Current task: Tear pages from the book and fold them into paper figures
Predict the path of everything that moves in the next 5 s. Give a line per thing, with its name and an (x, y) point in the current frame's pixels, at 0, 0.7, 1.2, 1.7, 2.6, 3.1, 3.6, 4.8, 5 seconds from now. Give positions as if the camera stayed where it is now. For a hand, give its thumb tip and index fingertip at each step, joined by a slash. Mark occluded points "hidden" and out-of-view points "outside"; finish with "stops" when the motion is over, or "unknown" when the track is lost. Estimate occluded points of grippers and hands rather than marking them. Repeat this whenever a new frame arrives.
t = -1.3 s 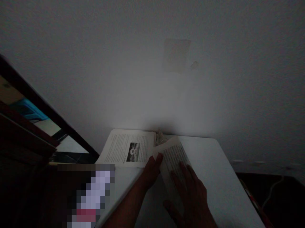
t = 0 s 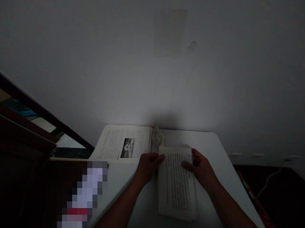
folded printed book page: (176, 181) (176, 181) (177, 181) (177, 180) (176, 181) (173, 177) (173, 177) (170, 173) (169, 172)
left hand: (165, 156)/(162, 166) (164, 156)/(160, 167) (164, 156)/(162, 167) (164, 155)/(162, 167) (163, 155)/(163, 164) (160, 152)/(162, 160) (160, 152)/(162, 160) (156, 149)/(157, 158) (155, 149)/(157, 155)

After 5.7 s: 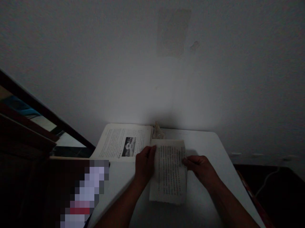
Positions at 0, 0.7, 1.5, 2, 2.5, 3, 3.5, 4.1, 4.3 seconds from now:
folded printed book page: (169, 170) (169, 172) (170, 172) (171, 173) (171, 174) (172, 177) (172, 178) (167, 168) (167, 167)
left hand: (155, 147)/(156, 155) (156, 148)/(157, 155) (156, 148)/(157, 157) (157, 149)/(158, 158) (158, 149)/(157, 159) (159, 150)/(158, 159) (160, 151)/(160, 160) (152, 146)/(153, 154) (152, 146)/(153, 154)
right hand: (183, 161)/(181, 164) (184, 160)/(184, 167) (187, 157)/(184, 164) (187, 156)/(183, 161) (189, 155)/(184, 159) (189, 154)/(185, 158) (191, 152)/(187, 157) (184, 159)/(181, 168) (182, 159)/(182, 170)

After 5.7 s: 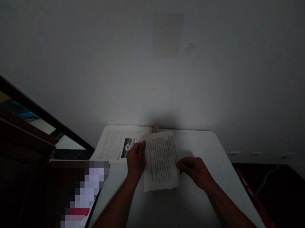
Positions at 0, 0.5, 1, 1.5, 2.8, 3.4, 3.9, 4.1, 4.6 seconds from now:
folded printed book page: (161, 160) (159, 158) (158, 156) (181, 151) (177, 174) stops
left hand: (143, 143)/(145, 150) (141, 142)/(143, 150) (139, 141)/(141, 151) (141, 143)/(148, 144) (185, 182)/(186, 169) stops
right hand: (177, 165)/(176, 169) (176, 167)/(177, 170) (176, 169)/(177, 172) (206, 163)/(203, 165) (191, 174)/(187, 170) (191, 170)/(189, 170) (189, 157)/(187, 157) (188, 151)/(186, 150) (188, 153)/(186, 154)

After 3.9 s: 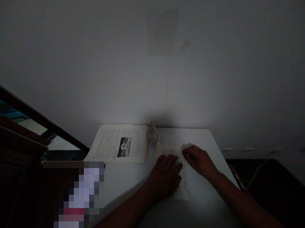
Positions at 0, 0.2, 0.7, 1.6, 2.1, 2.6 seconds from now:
right hand: (185, 154)/(183, 154) (184, 149)/(182, 148) (184, 151)/(182, 151) (188, 173)/(186, 174) (191, 189)/(188, 191) (195, 196)/(190, 198)

